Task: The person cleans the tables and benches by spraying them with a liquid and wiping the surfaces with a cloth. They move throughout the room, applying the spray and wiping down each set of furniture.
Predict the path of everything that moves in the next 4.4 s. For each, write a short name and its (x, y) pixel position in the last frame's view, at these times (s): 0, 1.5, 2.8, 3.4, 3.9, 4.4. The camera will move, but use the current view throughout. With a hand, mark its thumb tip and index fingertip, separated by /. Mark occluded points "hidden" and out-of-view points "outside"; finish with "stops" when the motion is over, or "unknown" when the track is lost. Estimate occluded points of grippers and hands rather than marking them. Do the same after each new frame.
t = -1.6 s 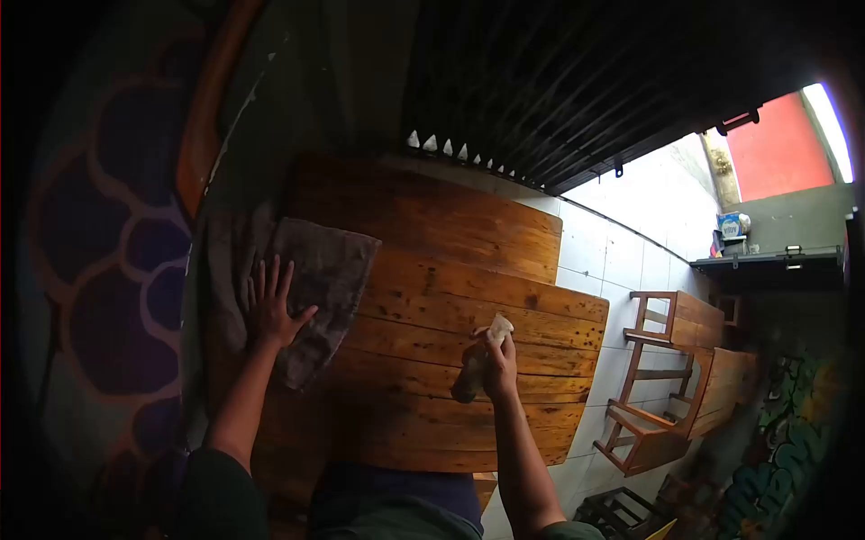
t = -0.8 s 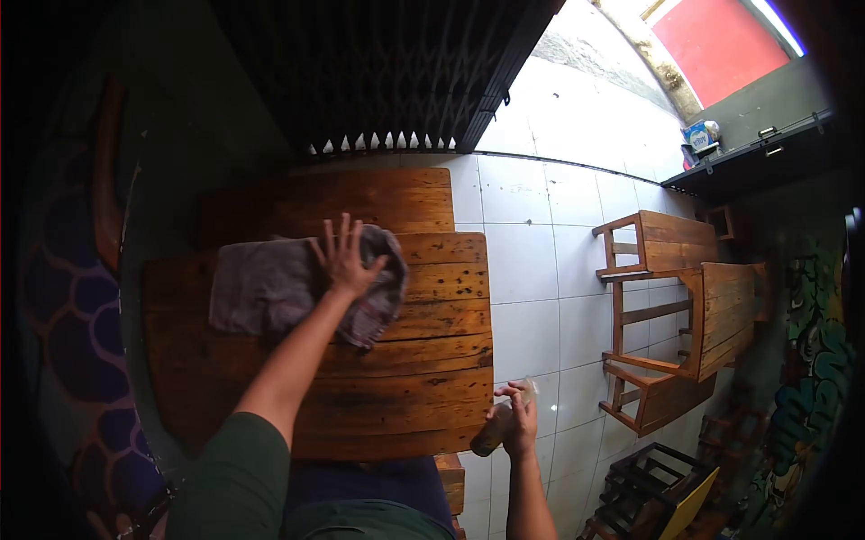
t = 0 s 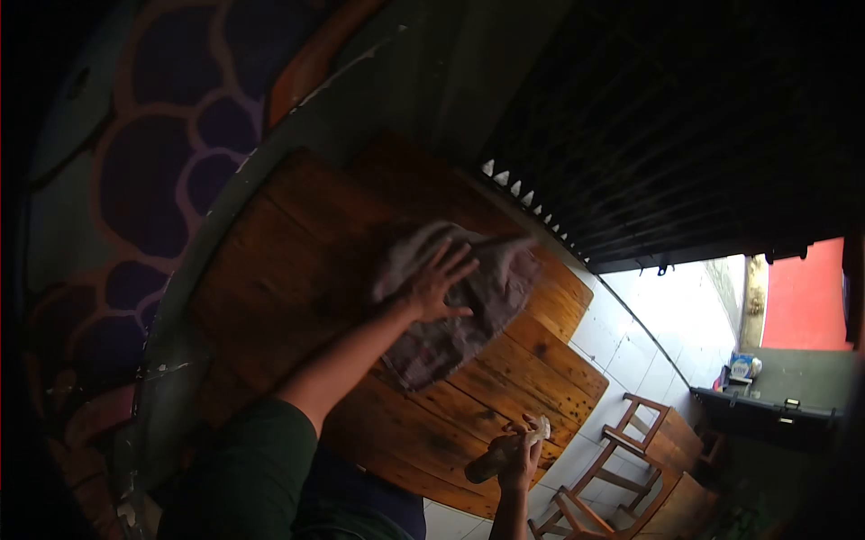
grey-pink plaid cloth: (453, 300) (319, 203) (305, 216) (340, 227) (490, 328) (481, 444)
spray bottle with white nozzle: (504, 452) (389, 352) (342, 288) (438, 376) (522, 483) (544, 499)
left hand: (469, 311)/(474, 260) (335, 185)/(327, 156) (326, 207)/(311, 176) (396, 214)/(384, 195) (544, 356)/(553, 327) (450, 512)/(482, 497)
right hand: (528, 432)/(527, 417) (399, 322)/(404, 316) (343, 253)/(349, 256) (448, 351)/(448, 350) (541, 469)/(534, 465) (567, 482)/(562, 477)

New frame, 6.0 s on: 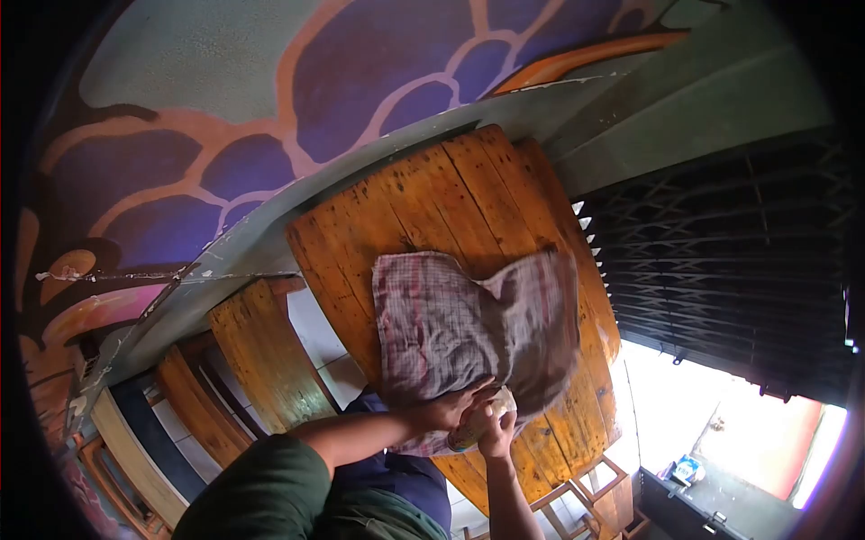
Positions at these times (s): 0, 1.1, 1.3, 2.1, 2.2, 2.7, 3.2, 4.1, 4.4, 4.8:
grey-pink plaid cloth: (473, 337) (504, 366) (456, 309) (490, 414) (507, 435) (514, 467) outside outside outside (460, 482)
spray bottle with white nozzle: (480, 421) (529, 468) (533, 456) (588, 484) (602, 490) (584, 493) outside outside outside (523, 517)
left hand: (483, 429)/(508, 399) (535, 426)/(559, 394) (483, 324)/(465, 266) (526, 436)/(535, 417) (538, 475)/(549, 457) (521, 479)/(519, 461) outside outside outside (482, 492)/(478, 477)
right hand: (486, 407)/(486, 398) (527, 461)/(525, 447) (542, 442)/(542, 426) (604, 469)/(598, 466) (615, 475)/(611, 472) (592, 482)/(589, 473) outside/(523, 536) outside outside (522, 508)/(521, 502)

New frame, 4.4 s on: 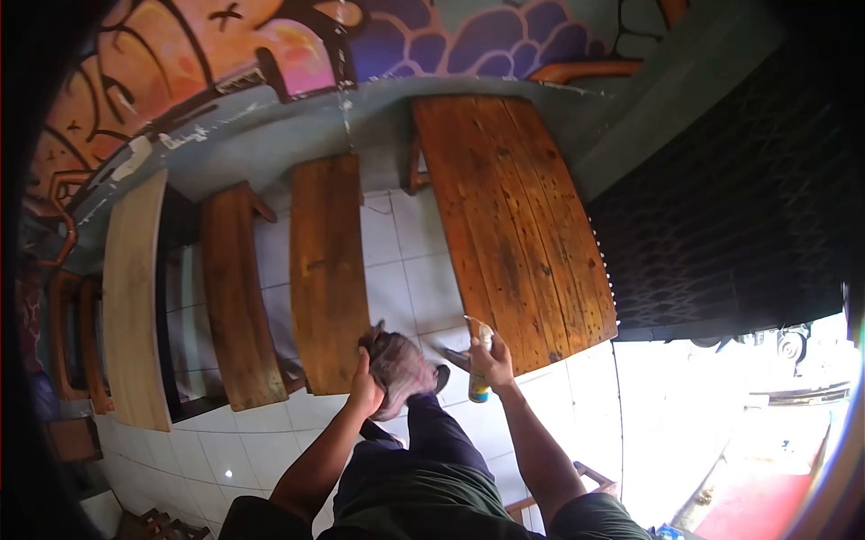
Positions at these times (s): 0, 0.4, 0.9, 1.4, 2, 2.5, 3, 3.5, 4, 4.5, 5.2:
grey-pink plaid cloth: (397, 370) (455, 330) (425, 227) (401, 112) (460, 184) (545, 306) (460, 302) (317, 498) (264, 454) (242, 425) (217, 379)
spray bottle with white nozzle: (480, 364) (522, 332) (514, 254) (510, 213) (589, 288) (623, 343) (565, 346) (399, 442) (369, 436) (365, 385) (290, 340)
left hand: (360, 346)/(391, 342) (476, 338)/(472, 337) (441, 221)/(441, 236) (421, 115)/(414, 125) (484, 229)/(481, 216) (550, 368)/(548, 351) (431, 343)/(423, 345) (267, 493)/(281, 474) (233, 480)/(228, 457) (211, 432)/(219, 408) (172, 356)/(187, 341)
right hand: (474, 340)/(476, 339) (522, 313)/(521, 314) (515, 238)/(514, 241) (513, 201)/(512, 205) (594, 273)/(591, 270) (633, 324)/(629, 321) (560, 325)/(557, 318) (376, 431)/(369, 409) (349, 423)/(340, 396) (346, 367)/(336, 341) (278, 317)/(279, 294)

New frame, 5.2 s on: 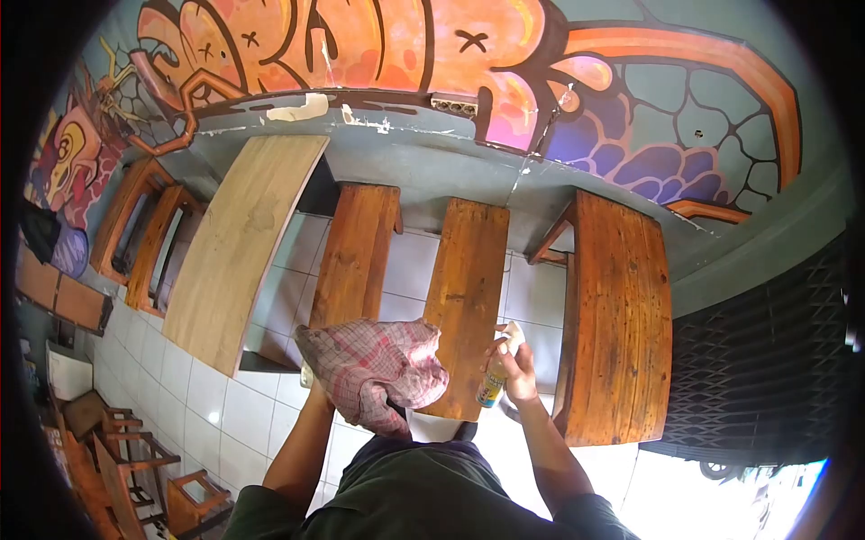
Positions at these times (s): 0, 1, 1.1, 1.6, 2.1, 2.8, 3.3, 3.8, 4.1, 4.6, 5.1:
grey-pink plaid cloth: (372, 369) (433, 319) (437, 321) (440, 285) (496, 247) (514, 317) (442, 264) (442, 225) (455, 270) (471, 222) (471, 261)
spray bottle with white nozzle: (497, 367) (566, 368) (573, 366) (575, 354) (550, 328) (550, 392) (522, 273) (506, 241) (505, 263) (498, 277) (507, 241)
left hand: (329, 329)/(350, 321) (403, 298)/(416, 291) (412, 303)/(419, 291) (418, 252)/(441, 258) (490, 212)/(516, 233) (511, 273)/(527, 297) (427, 233)/(440, 246) (438, 231)/(442, 225) (438, 291)/(456, 281) (468, 244)/(481, 225) (477, 280)/(493, 269)
right hand: (499, 348)/(498, 328) (586, 347)/(574, 332) (599, 348)/(579, 330) (610, 349)/(591, 326) (574, 316)/(563, 304) (575, 377)/(571, 370) (527, 255)/(526, 259) (507, 231)/(507, 234) (503, 255)/(503, 257) (499, 271)/(499, 273) (504, 235)/(505, 238)

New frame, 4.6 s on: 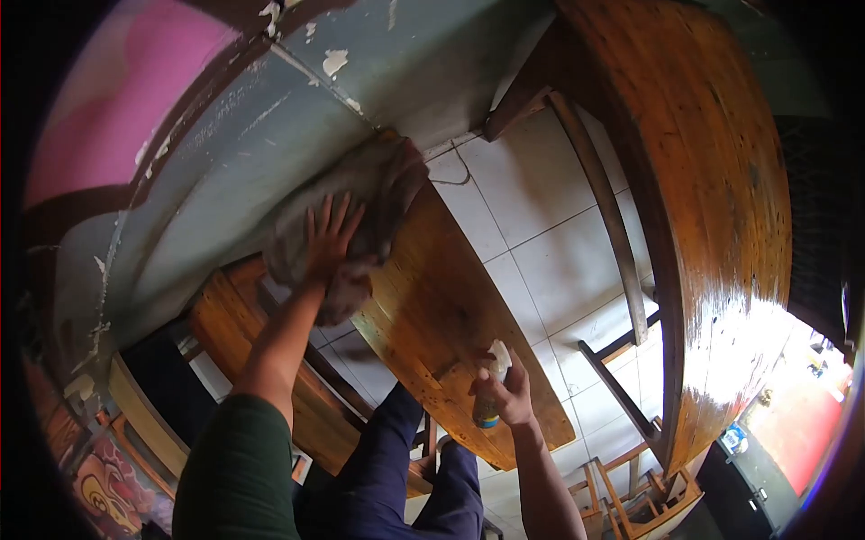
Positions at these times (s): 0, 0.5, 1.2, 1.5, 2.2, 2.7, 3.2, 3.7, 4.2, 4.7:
grey-pink plaid cloth: (345, 223) (410, 315) (390, 254) (474, 386) (507, 391) (464, 374) (519, 416) (466, 383) (374, 242) (498, 393)
spray bottle with white nozzle: (491, 385) (457, 333) (499, 429) (530, 447) (535, 486) (541, 488) (535, 498) (537, 476) (489, 441) (537, 459)
left hand: (379, 265)/(368, 209) (446, 333)/(460, 304) (439, 289)/(414, 243) (463, 409)/(483, 381) (521, 429)/(525, 402) (454, 387)/(470, 362) (520, 452)/(534, 435) (447, 398)/(473, 379) (387, 295)/(363, 257) (500, 433)/(519, 422)
right hand: (482, 372)/(484, 351) (438, 326)/(443, 308) (500, 417)/(497, 406) (532, 435)/(532, 424) (541, 479)/(544, 467) (544, 481)/(548, 473) (541, 490)/(542, 482) (544, 469)/(553, 449) (481, 434)/(483, 427) (534, 451)/(537, 441)

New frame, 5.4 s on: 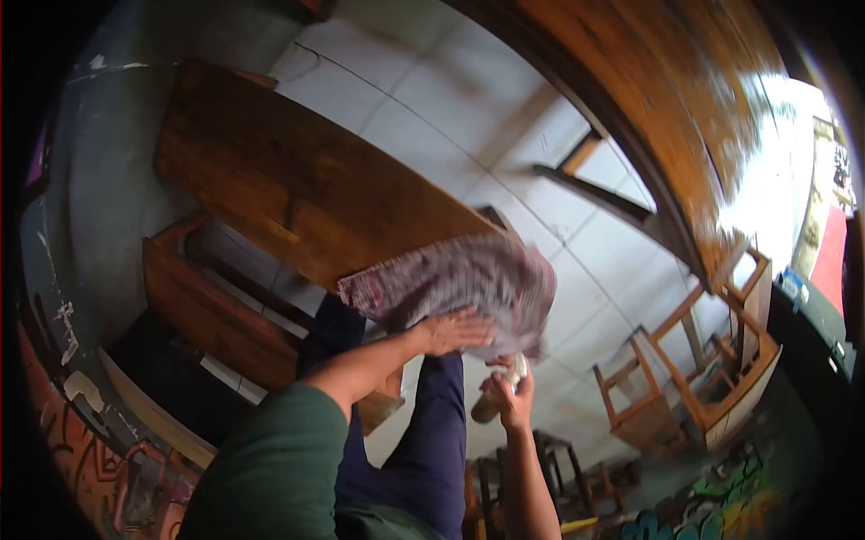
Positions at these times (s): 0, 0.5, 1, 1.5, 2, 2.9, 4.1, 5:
grey-pink plaid cloth: (459, 290) (226, 156) (204, 143) (219, 119) (381, 255) (386, 465) hidden hidden
spray bottle with white nozzle: (497, 390) (283, 202) (220, 143) (264, 162) (528, 363) (598, 516) hidden hidden
left hand: (458, 343)/(490, 341) (247, 216)/(240, 187) (198, 146)/(199, 137) (262, 125)/(254, 97) (383, 249)/(366, 224) (353, 466)/(368, 429) unknown
right hand: (495, 376)/(502, 359) (266, 198)/(275, 172) (212, 131)/(223, 109) (253, 142)/(273, 119) (511, 339)/(520, 287) (590, 516)/(602, 486) unknown

